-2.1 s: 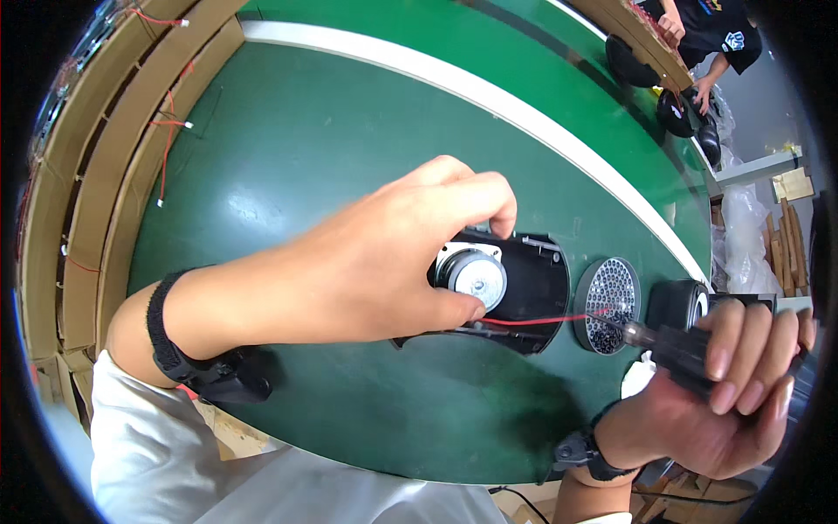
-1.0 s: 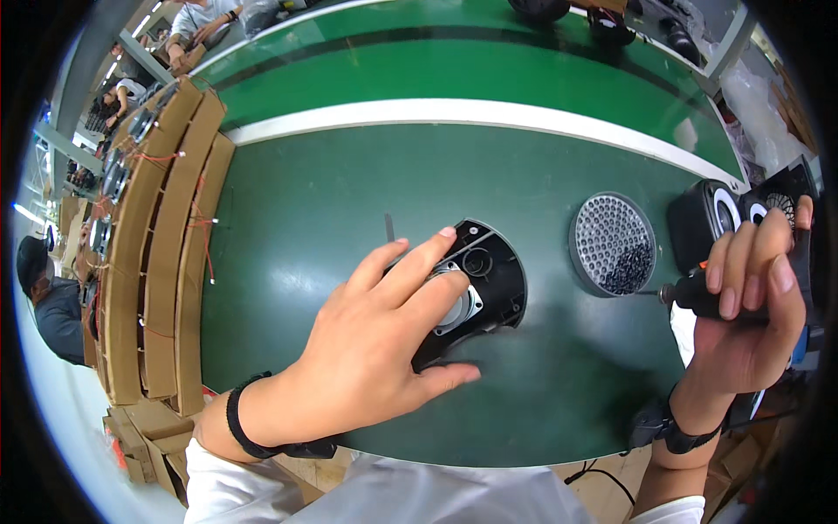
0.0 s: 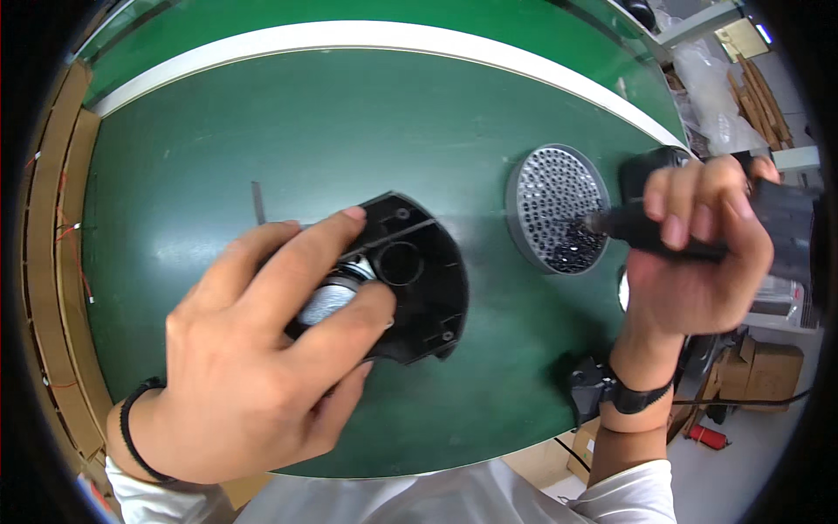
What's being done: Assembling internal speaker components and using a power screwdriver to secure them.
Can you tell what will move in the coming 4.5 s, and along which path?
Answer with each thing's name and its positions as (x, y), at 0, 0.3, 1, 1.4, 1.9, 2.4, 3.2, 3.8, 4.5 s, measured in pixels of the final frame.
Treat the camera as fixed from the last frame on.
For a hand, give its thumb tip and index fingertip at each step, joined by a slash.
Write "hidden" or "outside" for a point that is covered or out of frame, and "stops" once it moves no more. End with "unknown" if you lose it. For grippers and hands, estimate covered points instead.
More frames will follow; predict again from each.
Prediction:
power screwdriver: (720, 229) (719, 219) (727, 220) (728, 217) (711, 431) (682, 455) (624, 522) (669, 388) (621, 369)
black speaker housing: (360, 288) (363, 287) (369, 289) (372, 291) (383, 287) (368, 283) (363, 281) (384, 288) (379, 276)
right hand: (740, 211)/(743, 148) (711, 191)/(719, 131) stops

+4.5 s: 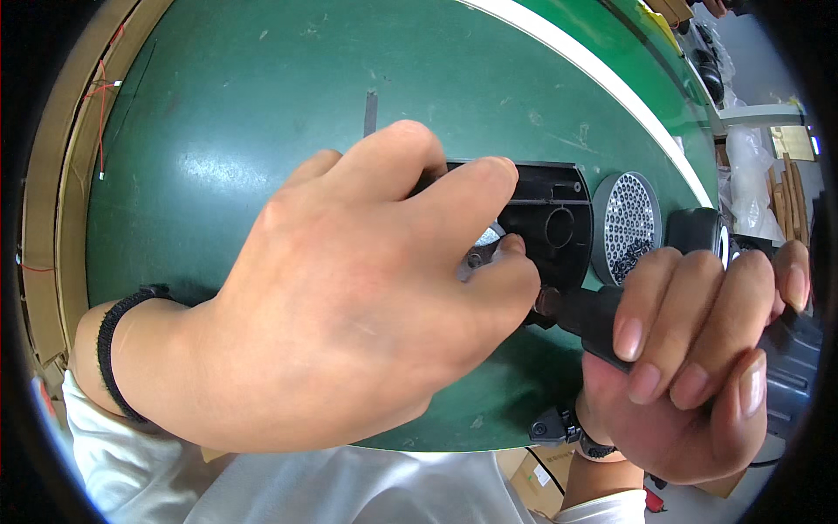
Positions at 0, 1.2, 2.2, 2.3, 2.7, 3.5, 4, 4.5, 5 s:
power screwdriver: (707, 347) (693, 360) (690, 384) (708, 385) (728, 405) hidden hidden hidden hidden
black speaker housing: (491, 229) (502, 270) (500, 299) (505, 287) (498, 244) (477, 146) outside outside outside
left hand: (431, 312)/(509, 254) (444, 292)/(512, 258) (461, 305)/(519, 269) (451, 304)/(506, 267) (440, 307)/(480, 269) (427, 252)/(446, 144) (368, 60)/(358, 1) outside outside
right hand: (767, 363)/(782, 264) (744, 376)/(768, 290) (732, 385)/(764, 297) (735, 376)/(768, 272) (587, 344)/(679, 295) unknown

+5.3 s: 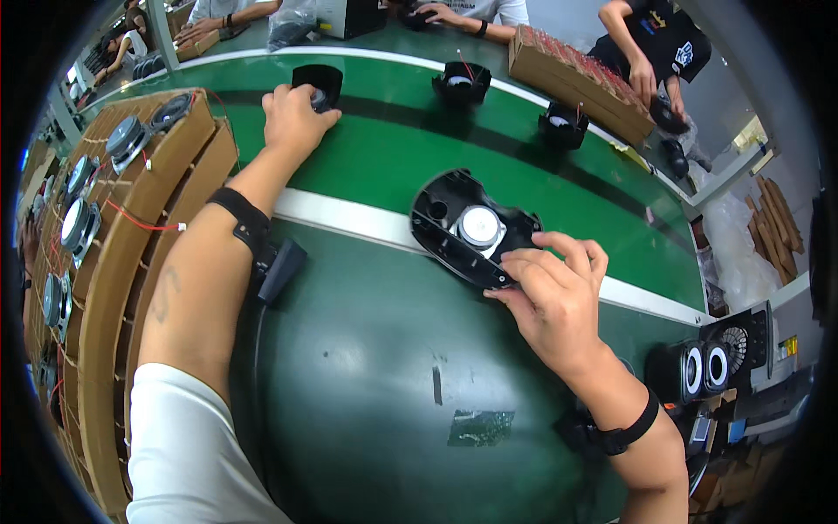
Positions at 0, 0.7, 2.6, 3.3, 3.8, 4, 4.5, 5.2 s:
black speaker housing: (316, 89) (287, 83) hidden hidden hidden hidden hidden hidden
black speaker housing: (477, 232) (606, 190) hidden hidden hidden hidden hidden hidden
black speaker housing: (461, 85) (461, 85) (531, 458) (527, 455) (525, 455) (529, 455) (527, 447) (527, 446)
left hand: (334, 115)/(311, 93) (359, 85)/(347, 52) (469, 473)/(520, 425) (481, 476)/(527, 432) (479, 477)/(524, 432) (480, 478)/(528, 431) (471, 480)/(520, 456) (468, 478)/(526, 452)
right hand: (500, 290)/(511, 273) (603, 214)/(619, 208) (548, 455)/(530, 432) (534, 472)/(532, 426) (531, 474)/(530, 427) (532, 472)/(532, 427) (530, 470)/(527, 425) (530, 466)/(525, 422)

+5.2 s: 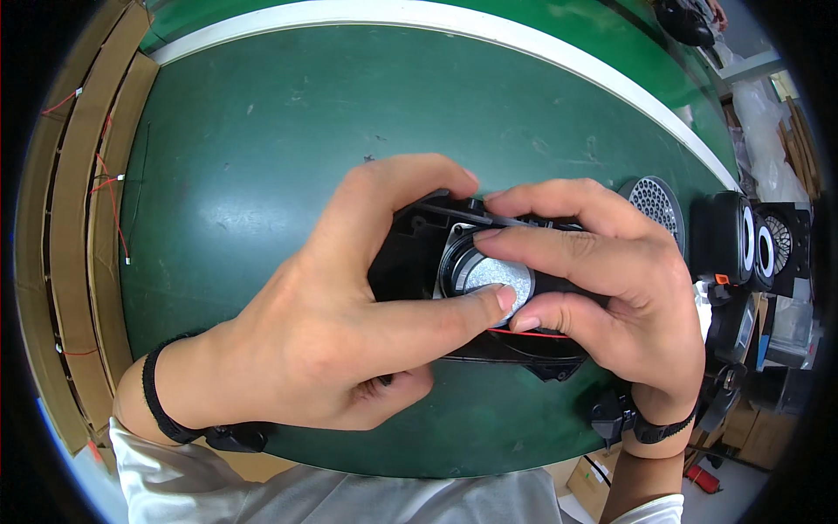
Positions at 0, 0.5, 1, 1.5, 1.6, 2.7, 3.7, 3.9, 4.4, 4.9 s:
power screwdriver: hidden hidden hidden (802, 170) (803, 215) (774, 207) (760, 313) (728, 324) (695, 339) (691, 373)
black speaker housing: (484, 282) (486, 283) (456, 289) (445, 274) (447, 267) (454, 248) (468, 259) (477, 257) (493, 254) (513, 253)
left hand: (401, 347)/(499, 306) (402, 347)/(498, 308) (388, 365)/(456, 307) (397, 343)/(445, 285) (399, 338)/(440, 276) (404, 327)/(445, 254) (408, 333)/(471, 268) (415, 338)/(477, 266) (432, 325)/(496, 261) (440, 329)/(507, 264)

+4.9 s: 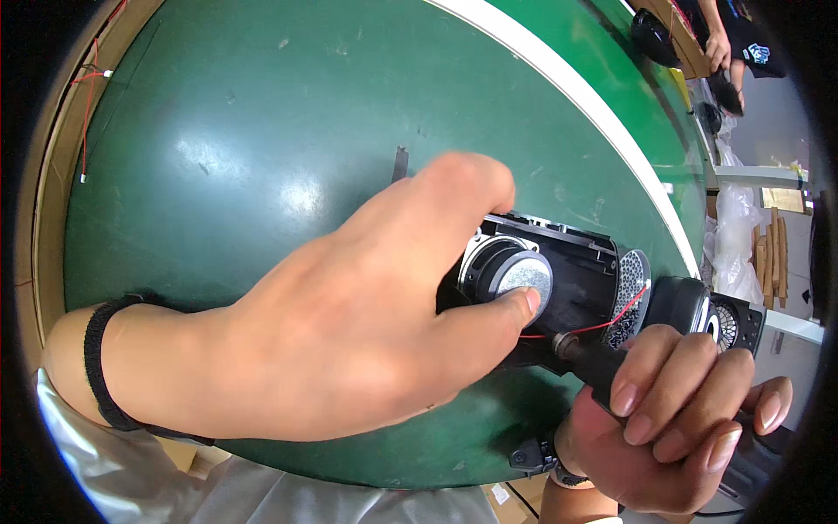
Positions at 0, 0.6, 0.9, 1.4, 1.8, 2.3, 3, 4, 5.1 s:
power screwdriver: (674, 413) (736, 387) (741, 316) (740, 303) (741, 297) (746, 376) (709, 314) (723, 302) (711, 439)
black speaker housing: (517, 288) (494, 286) (463, 271) (449, 264) (456, 264) (491, 283) (506, 278) (501, 275) (478, 299)
left hand: (422, 344)/(517, 300) (421, 357)/(504, 312) (394, 333)/(470, 286) (375, 328)/(453, 273) (382, 324)/(454, 272) (413, 347)/(498, 307) (408, 350)/(474, 304) (408, 348)/(479, 302) (402, 370)/(463, 307)

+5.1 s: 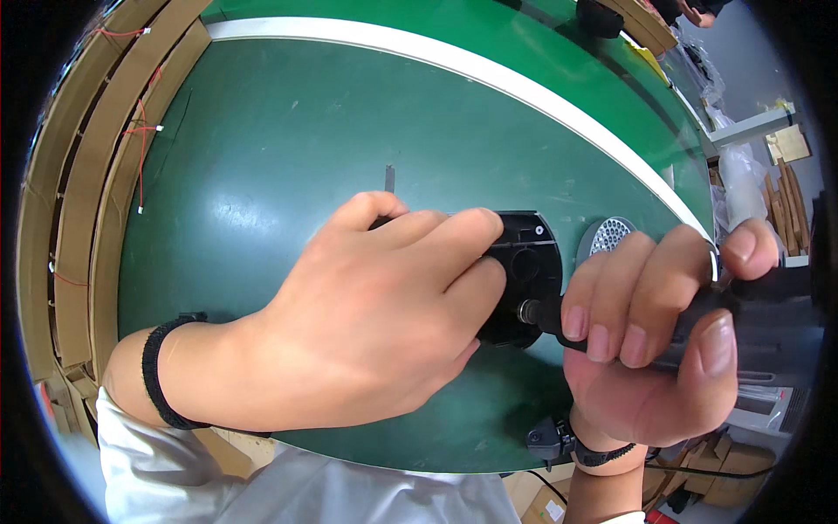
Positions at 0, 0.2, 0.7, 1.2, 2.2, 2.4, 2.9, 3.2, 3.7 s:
power screwdriver: (694, 334) (690, 331) (705, 357) (707, 376) (646, 338) (629, 341) (635, 344) (654, 372) (680, 404)
black speaker housing: (484, 275) (482, 274) (487, 274) (494, 276) (490, 280) (490, 280) (498, 274) (519, 281) (511, 263)
left hand: (430, 343)/(471, 280) (431, 337)/(469, 280) (457, 349)/(489, 316) (460, 338)/(477, 326) (434, 332)/(475, 290) (455, 315)/(486, 288) (463, 307)/(481, 284) (475, 317)/(484, 302) (454, 318)/(472, 284)
right hand: (732, 326)/(731, 203) (712, 321)/(713, 212) (794, 360)/(806, 262) unknown

